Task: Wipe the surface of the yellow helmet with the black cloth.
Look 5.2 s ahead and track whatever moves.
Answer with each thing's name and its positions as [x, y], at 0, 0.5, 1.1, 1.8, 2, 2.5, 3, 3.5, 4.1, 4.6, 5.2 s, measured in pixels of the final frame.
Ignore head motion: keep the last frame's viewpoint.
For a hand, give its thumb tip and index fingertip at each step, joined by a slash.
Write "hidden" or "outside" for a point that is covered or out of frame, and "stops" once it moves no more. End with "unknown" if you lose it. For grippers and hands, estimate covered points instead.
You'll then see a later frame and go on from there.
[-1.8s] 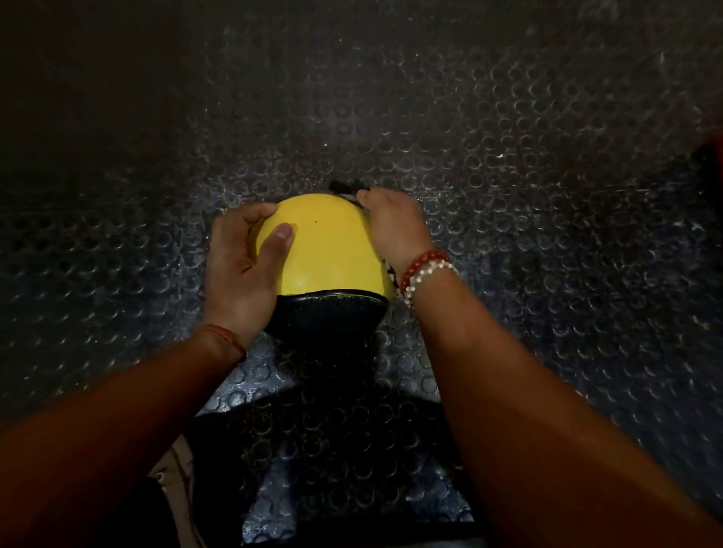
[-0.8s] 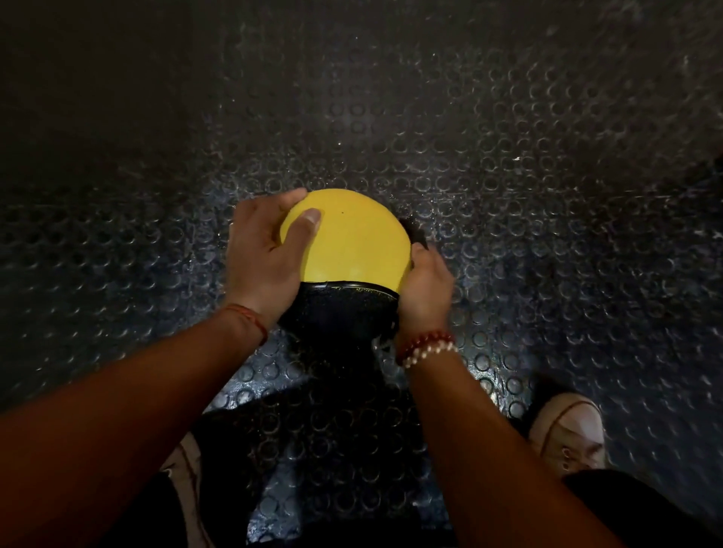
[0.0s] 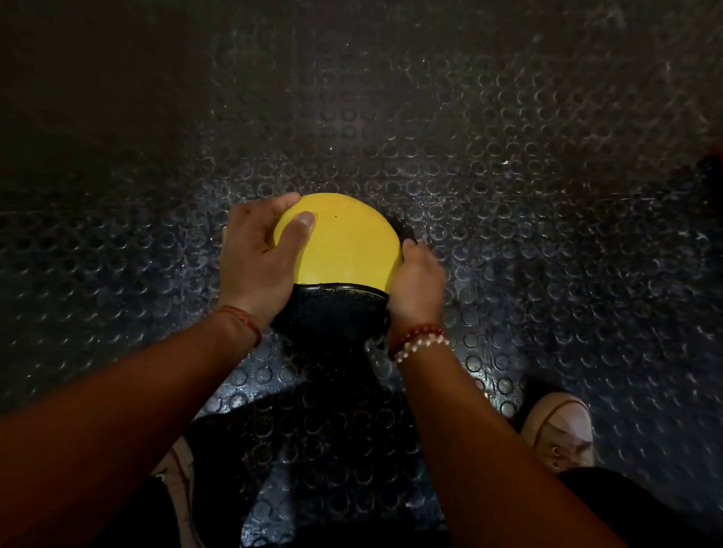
yellow and black ball: [336, 266] [335, 266] [323, 266] [304, 257] [303, 258] [296, 250] [307, 255] [294, 254] [292, 255] [293, 253] [298, 254]
black cloth with white print: [402, 233] [370, 202] [371, 201] [376, 219] [349, 187] [368, 277] [348, 275] [364, 254] [329, 180] [352, 226] [356, 303]
left hand: [303, 214]/[300, 194] [307, 215]/[302, 195] [293, 212]/[295, 195] [266, 199]/[275, 186] [261, 198]/[270, 186] [244, 171]/[257, 199] [291, 181]/[291, 206] [267, 175]/[275, 196] [268, 177]/[268, 201] [268, 175]/[272, 197] [273, 174]/[277, 196]
right hand: [409, 242]/[396, 243] [390, 197]/[367, 213] [374, 201]/[364, 198] [374, 225]/[372, 212] [358, 190]/[351, 190] [382, 230]/[371, 230] [331, 278]/[370, 247] [365, 210]/[346, 222] [335, 180]/[316, 198] [340, 244]/[354, 213] [376, 248]/[359, 244]

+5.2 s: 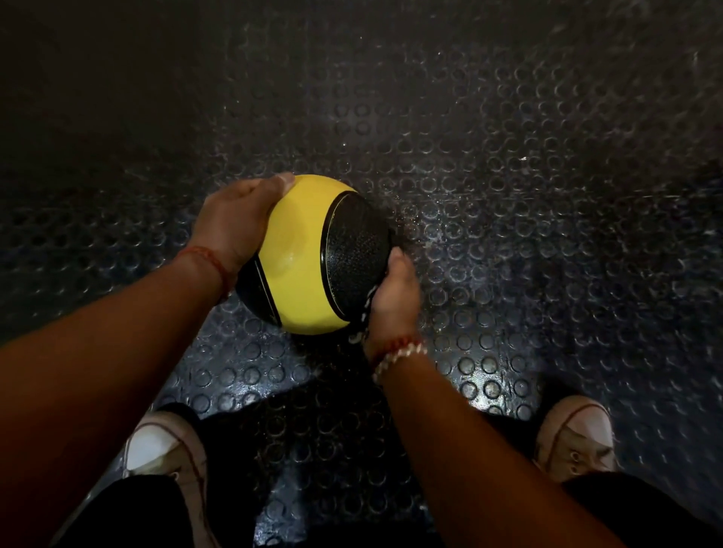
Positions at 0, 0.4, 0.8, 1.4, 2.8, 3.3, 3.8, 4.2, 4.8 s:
yellow and black ball: [313, 253] [318, 253] [312, 255] [291, 266] [277, 250] [311, 240] [311, 228] [328, 226] [327, 217]
black cloth with white print: [371, 303] [337, 176] [382, 293] [371, 272] hidden hidden [327, 279] [389, 254] [369, 166]
left hand: [289, 171]/[292, 194] [300, 169]/[303, 189] [286, 176]/[291, 195] [263, 191]/[263, 184] [222, 164]/[233, 196] [279, 156]/[274, 182] [272, 144]/[273, 187] [277, 158]/[296, 195] [265, 169]/[280, 202]
right hand: [392, 247]/[374, 242] [352, 175]/[340, 173] [386, 231]/[367, 244] [351, 195]/[339, 201] unknown

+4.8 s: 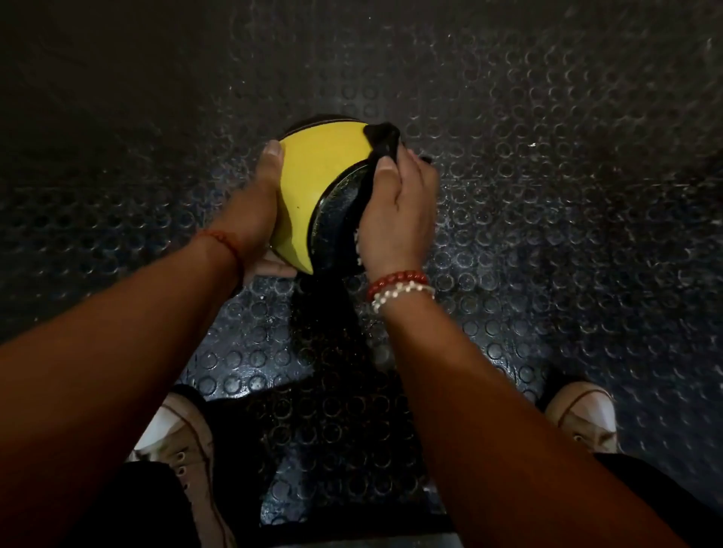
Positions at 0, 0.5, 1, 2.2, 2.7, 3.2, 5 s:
yellow and black ball: [337, 198] [343, 206] [354, 207] [351, 211] [347, 209] [342, 212] [336, 196]
black cloth with white print: [382, 145] [366, 126] [394, 284] [410, 155] [405, 259] [402, 140] [368, 226]
left hand: [275, 146]/[288, 183] [331, 141]/[311, 96] [363, 174]/[347, 135] [359, 179]/[340, 139] [348, 178]/[329, 139] [339, 186]/[320, 143] [320, 161]/[302, 129]
right hand: [389, 159]/[390, 139] [384, 137]/[369, 133] [416, 228]/[392, 226] [404, 177]/[402, 159] [419, 209]/[398, 214] [399, 152]/[384, 171] [350, 237]/[390, 211]

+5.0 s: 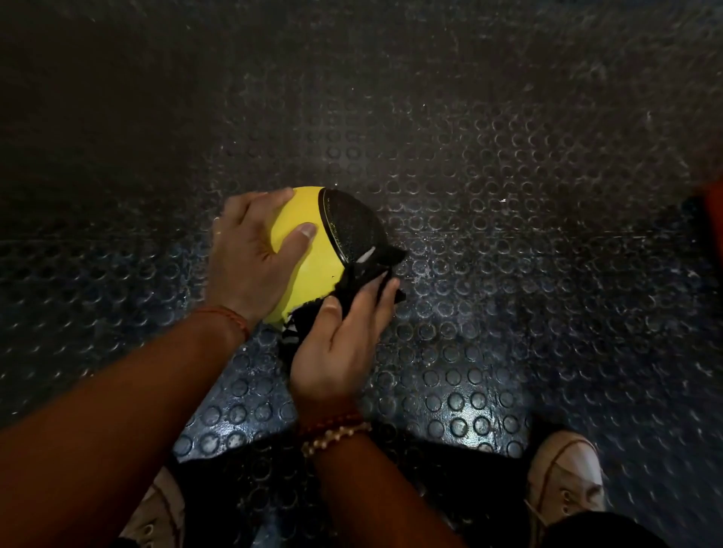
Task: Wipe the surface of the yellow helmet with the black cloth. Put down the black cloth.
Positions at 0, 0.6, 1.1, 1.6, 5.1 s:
yellow and black ball: [319, 255] [327, 264] [331, 271] [337, 274] [351, 286]
black cloth with white print: [349, 285] [337, 184] [389, 309] [336, 197] [482, 284]
left hand: [304, 226]/[287, 194] [298, 227]/[296, 201] [311, 241]/[308, 211] [324, 232]/[318, 200] [416, 289]/[403, 275]
right hand: [331, 297]/[371, 268] [352, 184]/[339, 207] [398, 282]/[378, 281] [360, 197]/[351, 185] [523, 252]/[512, 251]

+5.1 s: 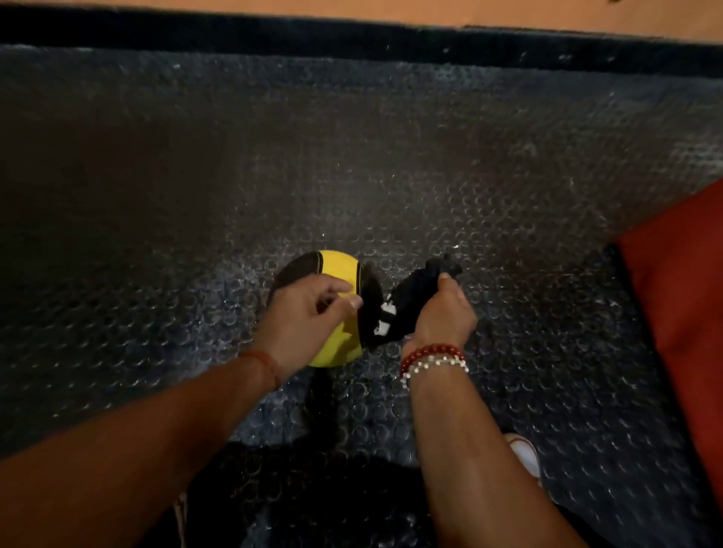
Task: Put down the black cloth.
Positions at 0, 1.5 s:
black cloth with white print: [411, 298] [477, 305]
left hand: [360, 298]/[355, 291] [445, 309]/[450, 304]
right hand: [437, 276]/[427, 275] [494, 318]/[498, 312]

